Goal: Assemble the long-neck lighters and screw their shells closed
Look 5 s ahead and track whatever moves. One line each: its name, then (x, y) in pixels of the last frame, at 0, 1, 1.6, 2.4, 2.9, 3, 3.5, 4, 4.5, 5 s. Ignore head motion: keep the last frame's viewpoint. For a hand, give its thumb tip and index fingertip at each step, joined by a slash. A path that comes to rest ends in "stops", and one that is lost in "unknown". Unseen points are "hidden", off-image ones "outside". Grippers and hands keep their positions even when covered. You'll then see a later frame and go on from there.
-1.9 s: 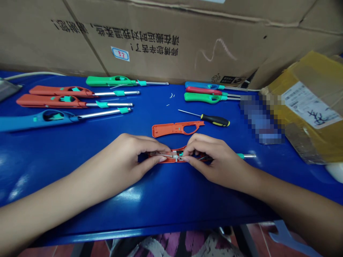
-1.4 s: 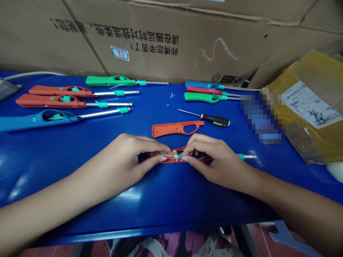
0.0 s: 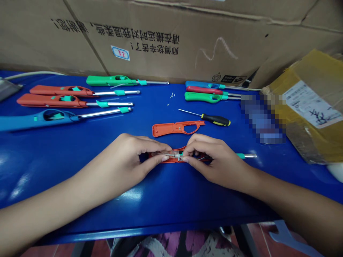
orange long-neck lighter body: (180, 156) (180, 156) (179, 156) (181, 155) (180, 157) (180, 157) (179, 159) (179, 159) (183, 159) (190, 155)
clear lighter gas tank: (169, 155) (169, 155) (169, 155) (169, 157) (170, 160) (167, 164) (167, 164) (171, 164) (173, 162) (173, 162)
left hand: (172, 158)/(181, 154) (172, 159)/(181, 156) (172, 159)/(181, 155) (170, 157)/(174, 152) (174, 157)/(174, 154) (172, 150)/(172, 153) (166, 154)/(172, 155) (172, 162)/(176, 159) (169, 161)/(177, 161) (176, 190)/(184, 167)
right hand: (188, 156)/(185, 161) (188, 157)/(185, 159) (187, 156)/(185, 160) (186, 158)/(179, 150) (181, 161)/(177, 155) (182, 162)/(177, 155) (183, 158)/(180, 153) (181, 162)/(179, 154) (187, 148)/(188, 144) (203, 153)/(211, 149)

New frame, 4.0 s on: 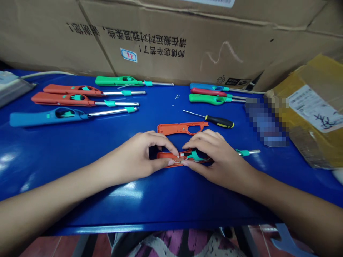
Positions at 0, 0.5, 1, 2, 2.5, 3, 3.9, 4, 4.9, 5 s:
orange long-neck lighter body: (184, 158) (187, 158) (194, 155) (192, 154) stops
orange lighter shell half: (181, 128) (181, 128) (181, 128) (181, 128) (181, 128) (181, 128) (181, 128) (181, 127) (182, 133) (182, 136)
clear lighter gas tank: (176, 163) (167, 153) stops
left hand: (177, 161)/(180, 158) (175, 160)/(182, 160) (181, 187)/(188, 166) (184, 195)/(188, 166) (193, 198)/(194, 168) (194, 199)/(197, 171) (185, 175)/(196, 158) (179, 156)/(188, 150) (162, 133)/(165, 133) (161, 134)/(166, 132)
right hand: (185, 161)/(184, 153) (192, 148)/(193, 144) (208, 153)/(215, 150) (202, 158)/(204, 159) (201, 156)/(202, 160) (209, 155)/(200, 153) (207, 143)/(209, 144) (212, 129)/(208, 126) (207, 142)/(198, 134) (205, 141)/(199, 137)

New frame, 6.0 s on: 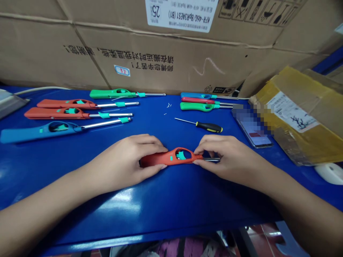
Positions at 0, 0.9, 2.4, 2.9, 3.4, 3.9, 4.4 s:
orange long-neck lighter body: (178, 158) (180, 157) (180, 157) (180, 157) (178, 153) (178, 162) (178, 150)
orange lighter shell half: (173, 156) (174, 154) (175, 156) (175, 156) (173, 150) (174, 161) (171, 149)
left hand: (161, 165)/(169, 156) (164, 162)/(171, 155) (166, 167)/(170, 159) (164, 167)/(166, 160) (165, 161)/(170, 151) (171, 170)/(178, 162) (166, 159)/(172, 151)
right hand: (197, 159)/(196, 158) (200, 159)/(201, 159) (201, 158)/(201, 158) (200, 159)/(201, 160) (192, 155)/(190, 150) (181, 162)/(180, 161) (191, 150)/(192, 146)

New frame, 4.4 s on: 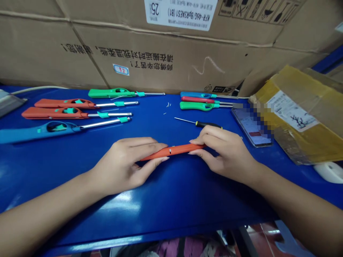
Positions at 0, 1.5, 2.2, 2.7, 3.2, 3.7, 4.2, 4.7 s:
orange lighter shell half: (171, 149) (174, 152) (172, 143) (174, 146) (176, 143) (177, 149) hidden hidden
left hand: (166, 159)/(172, 151) (170, 162)/(173, 154) (160, 150)/(168, 143) (161, 151)/(169, 146) (170, 142)/(175, 141) (168, 159)/(176, 149) (161, 135)/(168, 136) (170, 142)/(173, 142)
right hand: (191, 150)/(192, 145) (189, 158)/(188, 151) (197, 145)/(199, 144) (194, 144)/(194, 145) (188, 149)/(182, 142) (188, 156)/(184, 148) (196, 149)/(195, 152) (187, 157)/(181, 141)

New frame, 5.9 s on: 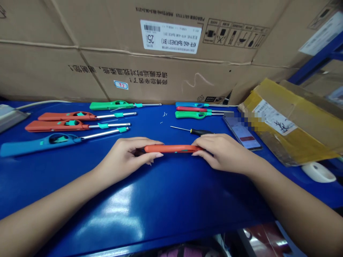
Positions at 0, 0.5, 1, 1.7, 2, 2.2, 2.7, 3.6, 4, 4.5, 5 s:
orange long-neck lighter body: (177, 148) (179, 149) (178, 157) (180, 159) (181, 159) (181, 158) (181, 158) (180, 158) (179, 158) (182, 162) (183, 163)
black and yellow screwdriver: (197, 132) (197, 133) (192, 134) (185, 134) (186, 130) (196, 130) (198, 135) (191, 145) (190, 143) (199, 129) (173, 146)
small silver screw: (161, 123) (161, 123) (161, 123) (161, 123) (161, 127) (157, 133) (161, 143) (161, 153) (161, 155) (161, 158) (153, 175)
left hand: (163, 157)/(165, 147) (160, 158)/(168, 148) (162, 163)/(169, 154) (166, 164)/(172, 153) (166, 160)/(167, 148) (159, 146)/(156, 133) (157, 147)/(159, 146) (159, 155)/(166, 155) (163, 161)/(167, 147) (166, 175)/(171, 163) (167, 180)/(172, 164)
right hand: (194, 153)/(195, 153) (197, 134)/(197, 125) (194, 135)/(190, 134) (189, 138)/(181, 128) (192, 134)/(187, 126) (205, 126)/(200, 124) (207, 129)/(204, 129) (199, 150)/(195, 136) (201, 144)/(196, 134) (217, 116)/(208, 116) (186, 135)/(183, 133)

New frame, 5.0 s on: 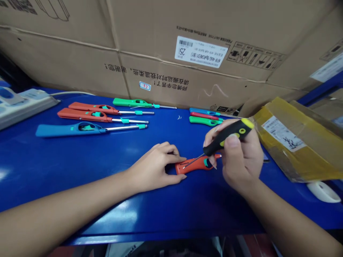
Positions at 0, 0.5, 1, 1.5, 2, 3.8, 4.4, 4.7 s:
orange long-neck lighter body: (199, 164) (197, 165) (194, 166) (192, 166) (190, 166) hidden (206, 161) (205, 162)
black and yellow screwdriver: (219, 142) (213, 152) (209, 153) (205, 148) (209, 145) (208, 144) (213, 142) (213, 143)
small silver screw: (184, 168) (180, 166) (182, 166) (183, 166) (191, 154) hidden hidden hidden
right hand: (227, 136)/(219, 134) (219, 152)/(216, 143) (212, 158)/(210, 147) (199, 154)/(201, 131) (205, 155)/(214, 128) (209, 156)/(195, 126) (205, 156)/(199, 126) (198, 159)/(201, 126)

